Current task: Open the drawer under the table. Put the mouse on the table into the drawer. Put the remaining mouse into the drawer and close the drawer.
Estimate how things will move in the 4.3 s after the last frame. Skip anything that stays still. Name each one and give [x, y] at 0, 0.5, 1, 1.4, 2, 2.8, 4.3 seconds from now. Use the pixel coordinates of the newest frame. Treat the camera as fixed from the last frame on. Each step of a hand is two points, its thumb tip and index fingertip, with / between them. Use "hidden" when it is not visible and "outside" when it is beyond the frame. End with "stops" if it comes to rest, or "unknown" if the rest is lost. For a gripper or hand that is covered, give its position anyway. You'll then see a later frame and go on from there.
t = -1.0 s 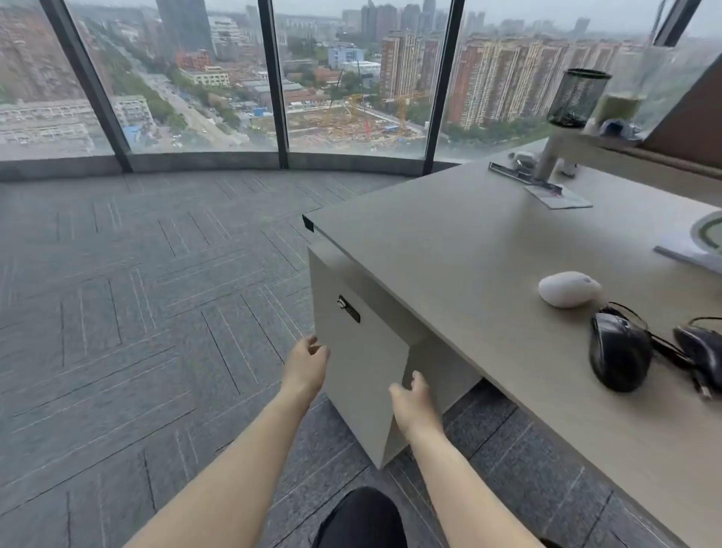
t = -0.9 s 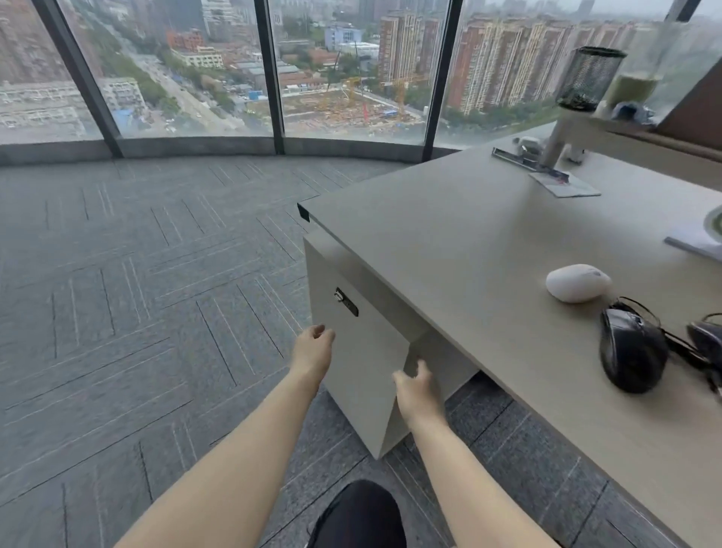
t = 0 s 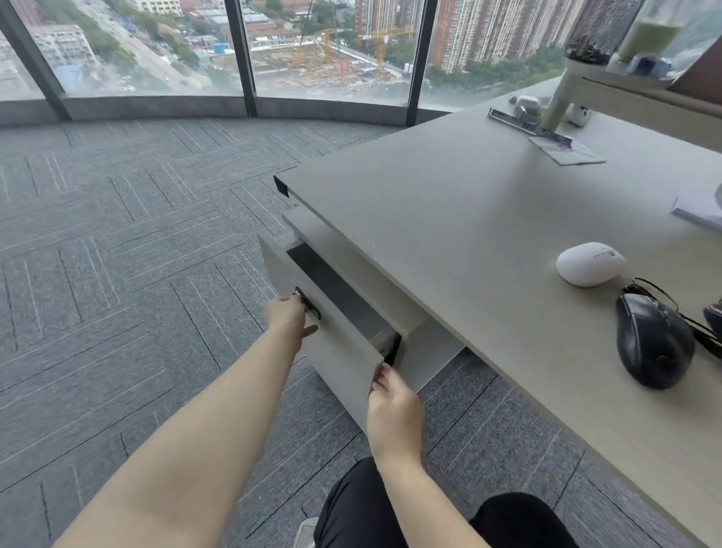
beige desk drawer: [329, 311] [267, 368] [254, 367] stops
rounded white wireless mouse: [590, 264] [590, 264] [590, 264] [590, 264] [598, 261] [217, 244] [250, 343]
black wired mouse: [653, 339] [653, 339] [653, 339] [653, 339] [651, 324] [413, 247] [323, 339]
left hand: [299, 300]/[305, 301] [170, 374]/[181, 371] [94, 396]/[108, 388] [421, 279]/[428, 268] [604, 277]/[598, 256] [238, 252]/[208, 222] [503, 256]/[504, 248]
right hand: [374, 393]/[371, 365] [264, 501]/[230, 489] [239, 509]/[219, 488] [589, 348]/[567, 314] [641, 345]/[651, 302] [387, 258]/[401, 204] [607, 279]/[592, 258]

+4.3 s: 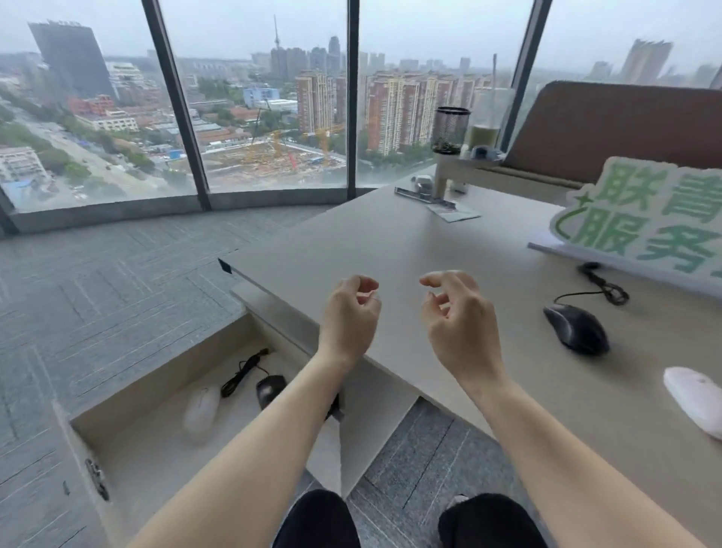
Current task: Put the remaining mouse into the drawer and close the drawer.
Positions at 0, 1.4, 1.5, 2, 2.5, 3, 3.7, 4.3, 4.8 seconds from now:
beige desk drawer: [180, 435] [180, 435] [180, 435] [180, 435] [180, 435] [180, 435] [196, 442] [243, 392] [278, 357]
black wired mouse: [578, 329] [417, 231] [345, 215] [107, 381] [156, 447] [157, 482] [157, 482] [157, 482] hidden
flat white wireless mouse: [696, 400] [517, 299] [451, 292] [192, 402] [212, 434] [217, 449] [217, 449] [217, 449] hidden
left hand: [373, 292]/[376, 287] [430, 251]/[402, 215] [363, 233]/[330, 195] [117, 377]/[90, 359] [176, 463]/[154, 450] [126, 414]/[125, 400] [74, 523]/[91, 482] [214, 415]/[212, 389] [273, 370]/[272, 350]
right hand: [429, 294]/[421, 283] [491, 309]/[511, 269] [426, 303]/[447, 260] [191, 413]/[206, 375] [215, 443]/[226, 412] [218, 407]/[213, 398] outside [261, 451]/[273, 461] [317, 395]/[351, 375]

